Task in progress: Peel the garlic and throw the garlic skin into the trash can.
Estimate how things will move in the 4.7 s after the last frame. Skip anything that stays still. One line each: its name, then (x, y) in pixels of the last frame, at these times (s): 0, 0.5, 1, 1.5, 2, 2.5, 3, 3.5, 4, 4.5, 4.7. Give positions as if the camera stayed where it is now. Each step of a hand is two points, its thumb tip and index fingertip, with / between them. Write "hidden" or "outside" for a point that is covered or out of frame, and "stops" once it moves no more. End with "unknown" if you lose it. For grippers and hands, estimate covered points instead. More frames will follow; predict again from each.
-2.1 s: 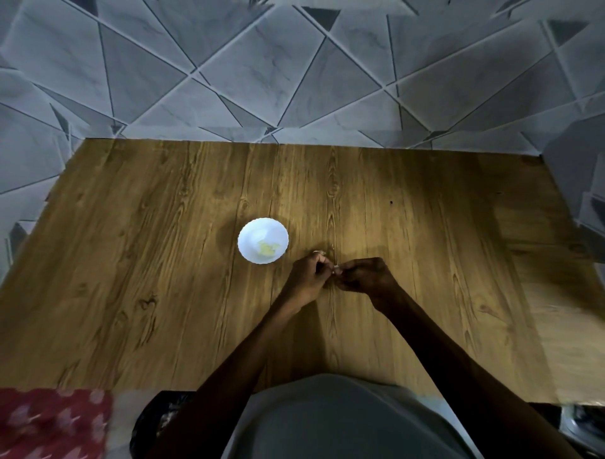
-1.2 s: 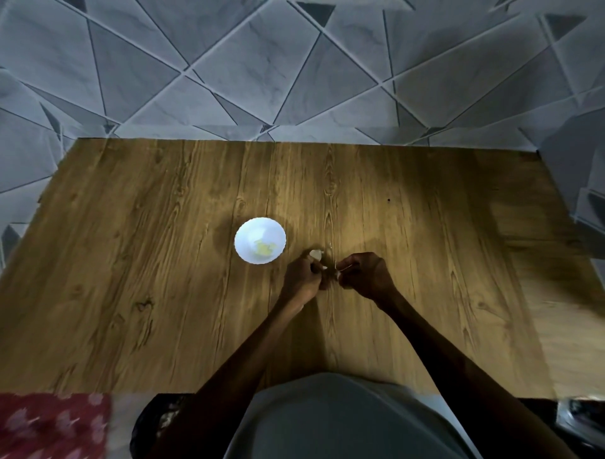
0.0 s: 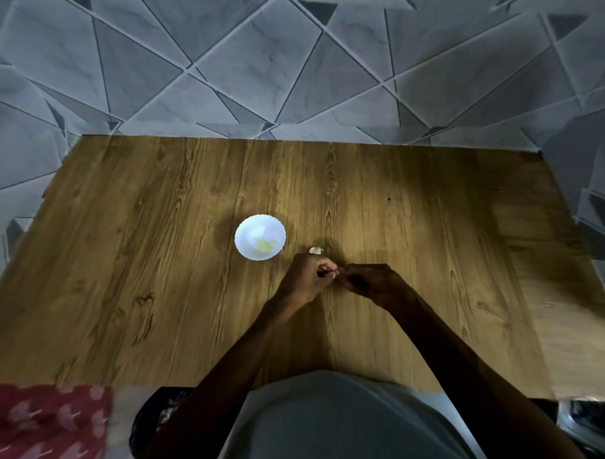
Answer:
small garlic clove: (338, 271) (337, 273) (337, 267) (342, 260) (342, 266) (343, 269) (341, 273) (339, 266) (342, 261) stops
left hand: (335, 273)/(339, 265) (333, 272)/(337, 267) (330, 268)/(332, 265) (327, 267)/(330, 265) (344, 266)/(346, 259) (341, 268)/(338, 263) (336, 272)/(334, 269) (338, 268)/(334, 257) (338, 263)/(337, 253) (341, 261)/(341, 261) (341, 263)/(341, 267)
right hand: (343, 271)/(339, 273) (343, 274)/(342, 273) (340, 269)/(336, 267) (345, 263)/(340, 261) (343, 270)/(337, 271) (341, 275)/(335, 271) (342, 278)/(336, 279) (340, 269)/(336, 267) (346, 266)/(341, 258) stops

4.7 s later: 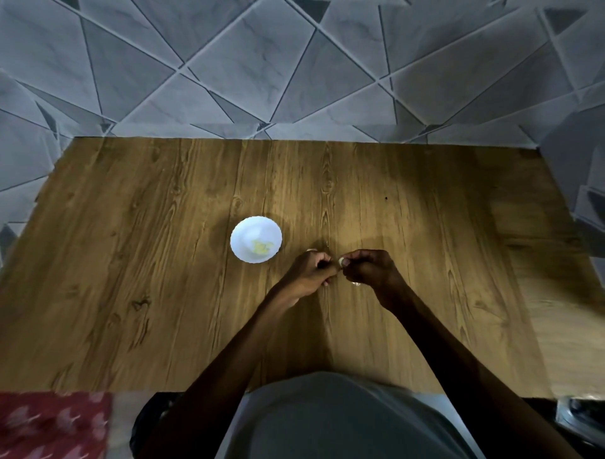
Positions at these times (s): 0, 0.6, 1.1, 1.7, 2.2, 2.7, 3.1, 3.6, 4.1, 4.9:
small garlic clove: (342, 262) (337, 260) (338, 260) (339, 258) (340, 258) (342, 261) (342, 262) (343, 261) (339, 265) (293, 276)
left hand: (337, 265)/(338, 269) (336, 265)/(333, 261) (337, 264)/(335, 261) (334, 261)/(335, 265) (322, 270)/(326, 266) (340, 266)/(340, 259) (338, 263)/(340, 259) (328, 260)/(336, 258) (326, 265)/(329, 266) (291, 276)/(291, 271)
right hand: (342, 264)/(339, 261) (344, 263)/(338, 257) (344, 264)/(338, 256) (343, 255)/(342, 256) (346, 259)/(344, 256) (347, 266)/(343, 256) (347, 263)/(339, 257) (348, 263)/(342, 258) (345, 269)/(343, 266) (326, 285)/(320, 274)

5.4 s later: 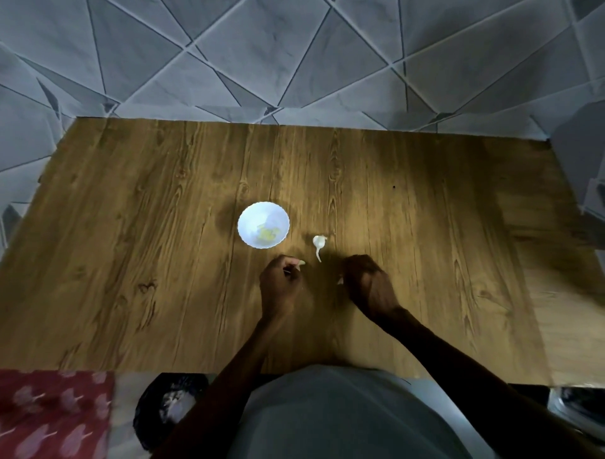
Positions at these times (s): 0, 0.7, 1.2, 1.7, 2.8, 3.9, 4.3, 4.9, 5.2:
bunch of garlic skin scraps: (340, 281) (320, 281) (307, 282) (284, 284) (171, 397) (171, 397) (171, 397) hidden hidden
left hand: (296, 268)/(301, 264) (301, 266)/(308, 264) (308, 272)/(312, 268) (280, 272)/(292, 270) (130, 449)/(146, 430) (85, 449)/(81, 447) (257, 316)/(262, 313) (296, 256)/(305, 247) (263, 229)/(270, 228)
right hand: (349, 280)/(344, 273) (339, 282)/(337, 278) (308, 279)/(299, 279) (331, 271)/(330, 265) outside (118, 424)/(108, 424) (294, 307)/(285, 306) (331, 259)/(327, 260) (327, 249)/(328, 252)

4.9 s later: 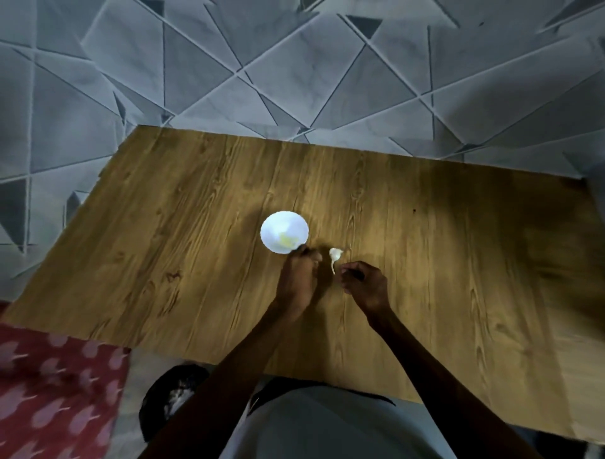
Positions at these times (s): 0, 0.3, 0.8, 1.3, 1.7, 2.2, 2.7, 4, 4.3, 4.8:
partial garlic bulb with stem: (335, 255) (335, 255) (331, 254) (342, 252) (343, 255) (343, 261) (344, 264) (345, 267) (344, 258) (342, 253)
small garlic clove: hidden hidden hidden hidden hidden hidden hidden hidden (372, 262) (365, 276)
left hand: (310, 263)/(320, 256) (283, 235)/(290, 235) (327, 249)/(330, 238) (335, 256)/(342, 246) (338, 254)/(342, 246) (340, 262)/(341, 255) (337, 264)/(341, 257) (337, 265)/(343, 259) (345, 257)/(347, 253) (347, 252)/(340, 240)
right hand: (344, 270)/(339, 269) (341, 260)/(341, 263) (332, 255)/(331, 246) (346, 254)/(347, 247) (345, 252)/(345, 251) (346, 258)/(348, 255) (349, 263)/(349, 259) (348, 263)/(352, 262) (367, 265)/(369, 264) (366, 280)/(361, 277)

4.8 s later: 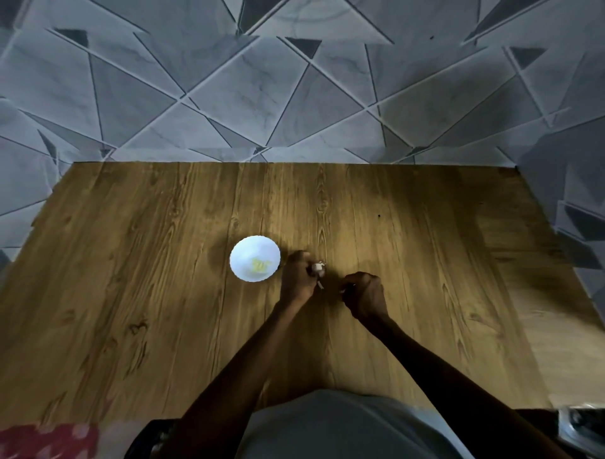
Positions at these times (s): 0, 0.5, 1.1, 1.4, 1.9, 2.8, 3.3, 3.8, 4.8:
small garlic clove: (343, 290) hidden hidden hidden hidden (326, 303) (329, 302) (331, 300) (332, 293)
left hand: (322, 269)/(314, 257) (313, 292)/(317, 283) (313, 299)/(314, 273) (313, 300)/(311, 273) (313, 297)/(315, 281) (321, 316)/(327, 305) (323, 318)/(314, 288) (319, 305)/(325, 301) (329, 292)/(330, 291)
right hand: (345, 294)/(340, 291) (336, 292)/(330, 292) (334, 297)/(334, 297) (322, 296)/(332, 282) (325, 294)/(329, 291) (333, 304)/(330, 300) (328, 307)/(328, 293) (333, 298)/(334, 300) (340, 289)/(339, 284)

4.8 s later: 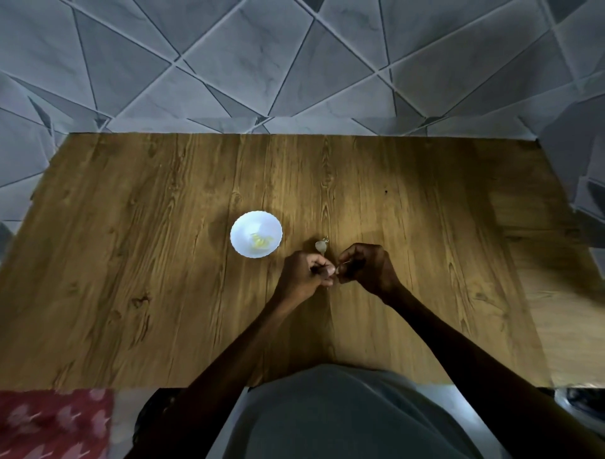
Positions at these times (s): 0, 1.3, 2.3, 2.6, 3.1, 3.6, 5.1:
left hand: (332, 269)/(333, 269) (319, 277)/(327, 271) (330, 271)/(334, 276) (321, 280)/(319, 278) (331, 272)/(329, 267) (324, 267)/(327, 265) (325, 265)/(325, 260)
right hand: (343, 267)/(342, 262) (343, 276)/(340, 270) (338, 277)/(335, 276) (343, 275)/(338, 274) (341, 271)/(336, 270) (336, 266)/(334, 264) (338, 266)/(332, 264)

